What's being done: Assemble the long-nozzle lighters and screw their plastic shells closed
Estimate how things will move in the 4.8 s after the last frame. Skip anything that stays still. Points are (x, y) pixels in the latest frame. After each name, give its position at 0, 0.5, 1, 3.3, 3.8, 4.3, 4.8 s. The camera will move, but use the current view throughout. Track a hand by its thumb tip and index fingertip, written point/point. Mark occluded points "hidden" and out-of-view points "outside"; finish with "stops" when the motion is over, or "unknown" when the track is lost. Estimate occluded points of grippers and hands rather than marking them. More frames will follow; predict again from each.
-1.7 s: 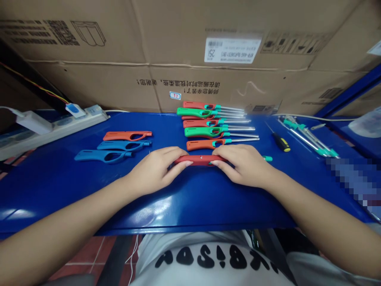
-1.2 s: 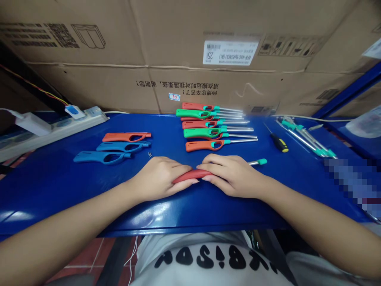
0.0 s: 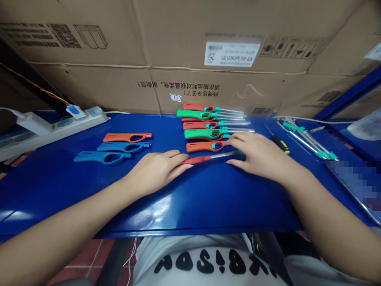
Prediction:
red long-nozzle lighter: (199, 160) (201, 164) (198, 168) (216, 169) (212, 176) (213, 177) (215, 176)
black and yellow screwdriver: (277, 141) (277, 141) (277, 141) (295, 115) (163, 154) (157, 154) (153, 149)
left hand: (190, 167)/(188, 161) (192, 170)/(194, 167) (195, 168)/(183, 181) (187, 176)/(200, 165) (191, 185)/(204, 173) (192, 187)/(206, 175) (193, 187)/(205, 175)
right hand: (228, 160)/(224, 146) (217, 164)/(216, 161) (217, 168)/(213, 165) (280, 113)/(272, 109) (183, 150)/(178, 152) (180, 149)/(175, 151) (187, 140)/(182, 143)

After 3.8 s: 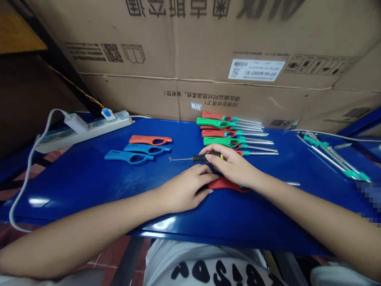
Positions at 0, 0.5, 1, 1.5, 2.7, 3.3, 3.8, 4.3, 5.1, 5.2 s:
red long-nozzle lighter: (232, 184) (233, 186) (235, 185) (228, 184) (228, 183) (238, 183) stops
black and yellow screwdriver: (201, 159) (195, 159) (200, 154) (203, 159) (203, 158) (240, 141) (253, 145) (257, 146) (259, 149) (259, 150)
small metal screw: hidden hidden (171, 157) (174, 156) (174, 154) (201, 150) (210, 166) (213, 169) stops
left hand: (211, 191)/(224, 180) (212, 194)/(226, 183) (213, 193)/(225, 182) (214, 191)/(224, 180) (214, 191)/(223, 180) (217, 178)/(218, 166) (214, 169)/(214, 166) (214, 174)/(217, 162) (215, 175)/(219, 164) (215, 175)/(217, 166)
right hand: (206, 156)/(201, 157) (204, 155)/(198, 156) (212, 147)/(206, 149) (207, 158)/(203, 156) (210, 158)/(204, 155) (254, 128)/(248, 136) (261, 126)/(253, 137) (263, 124)/(260, 136) (264, 130)/(261, 139) (264, 130)/(261, 139)

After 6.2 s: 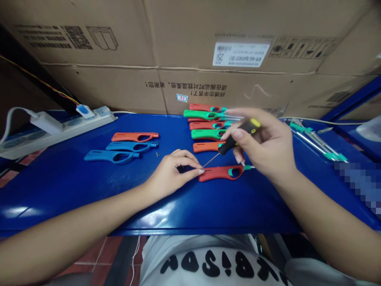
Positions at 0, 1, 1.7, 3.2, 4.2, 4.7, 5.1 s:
red long-nozzle lighter: (227, 172) (220, 173) (213, 174) (223, 174) (222, 174) (207, 183) (230, 168)
black and yellow screwdriver: (232, 141) (223, 139) (216, 144) (218, 149) (216, 159) (214, 177) (214, 241)
small metal screw: (202, 168) (204, 171) (202, 173) (207, 179) (210, 179) hidden hidden
left hand: (204, 172)/(204, 172) (206, 184)/(207, 166) (203, 182)/(207, 171) (209, 190)/(218, 175) (209, 191)/(217, 178) (210, 191)/(215, 181) (210, 194)/(218, 195)
right hand: (230, 131)/(227, 118) (214, 153)/(220, 114) (210, 165)/(210, 121) (211, 156)/(209, 134) (221, 156)/(205, 145) (226, 155)/(200, 148) (217, 170)/(192, 166)

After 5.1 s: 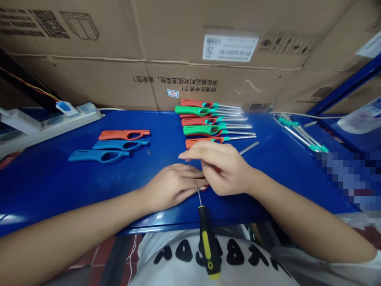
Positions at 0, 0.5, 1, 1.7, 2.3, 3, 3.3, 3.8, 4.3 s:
red long-nozzle lighter: (221, 163) (220, 172) (216, 173) (214, 172) (212, 173) (220, 171) (221, 166) (226, 159) (224, 159)
black and yellow screwdriver: (206, 234) (214, 184) (216, 149) (211, 154) (204, 159) (210, 148) (209, 144) (219, 135) (217, 135)
left hand: (203, 190)/(210, 190) (200, 179)/(202, 187) (204, 194)/(212, 172) (201, 189)/(208, 182) (202, 187)/(207, 181) (203, 181)/(211, 167) (204, 175)/(212, 162) (208, 169)/(214, 159) (208, 170)/(214, 159)
right hand: (208, 166)/(183, 162) (227, 188)/(186, 157) (219, 143)/(207, 127) (212, 150)/(202, 138) (204, 163)/(188, 151) (204, 152)/(193, 135) (213, 141)/(193, 133) (222, 131)/(211, 119) (224, 130)/(206, 113)

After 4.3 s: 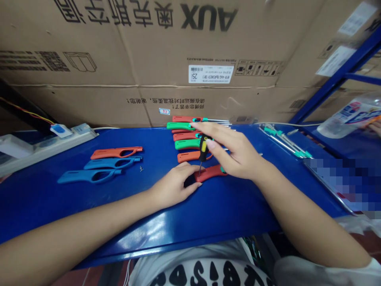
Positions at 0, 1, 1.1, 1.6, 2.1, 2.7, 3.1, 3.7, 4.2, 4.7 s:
black and yellow screwdriver: (204, 150) (204, 154) (204, 154) (202, 153) (204, 156) (203, 157) (201, 158) (203, 154) (200, 158) (203, 155)
right hand: (207, 146)/(189, 132) (196, 155)/(192, 145) (197, 155)/(191, 144) (208, 143)/(189, 139) (196, 158)/(192, 149) (204, 153)/(192, 154) (202, 155)/(193, 155) (204, 149)/(188, 140) (202, 151)/(186, 147) (198, 158)/(190, 146)

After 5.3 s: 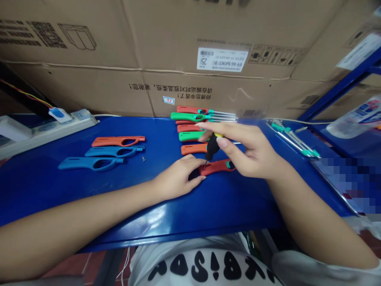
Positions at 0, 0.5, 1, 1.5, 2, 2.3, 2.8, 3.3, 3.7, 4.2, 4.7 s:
red long-nozzle lighter: (221, 166) (222, 166) (218, 166) (225, 165) (226, 164) (223, 165) (214, 149) (206, 146) stops
black and yellow screwdriver: (213, 146) (216, 143) (211, 147) (267, 95) (259, 136) hidden hidden hidden hidden hidden hidden
left hand: (204, 177)/(211, 166) (205, 176)/(211, 164) (204, 177)/(209, 168) (201, 175)/(209, 163) (204, 174)/(207, 161) (199, 170)/(206, 160) (192, 154)/(197, 145) (188, 153)/(193, 143) (185, 151)/(190, 143) (184, 150)/(189, 142) (155, 126)/(155, 130)
right hand: (220, 141)/(196, 129) (222, 138)/(203, 126) (210, 148)/(195, 136) (269, 93)/(270, 90) (259, 140)/(254, 137) (251, 139)/(249, 136) (251, 150)/(251, 151) (241, 143)/(240, 142) (238, 144)/(236, 145) (238, 146)/(237, 146) (234, 136)/(230, 136)

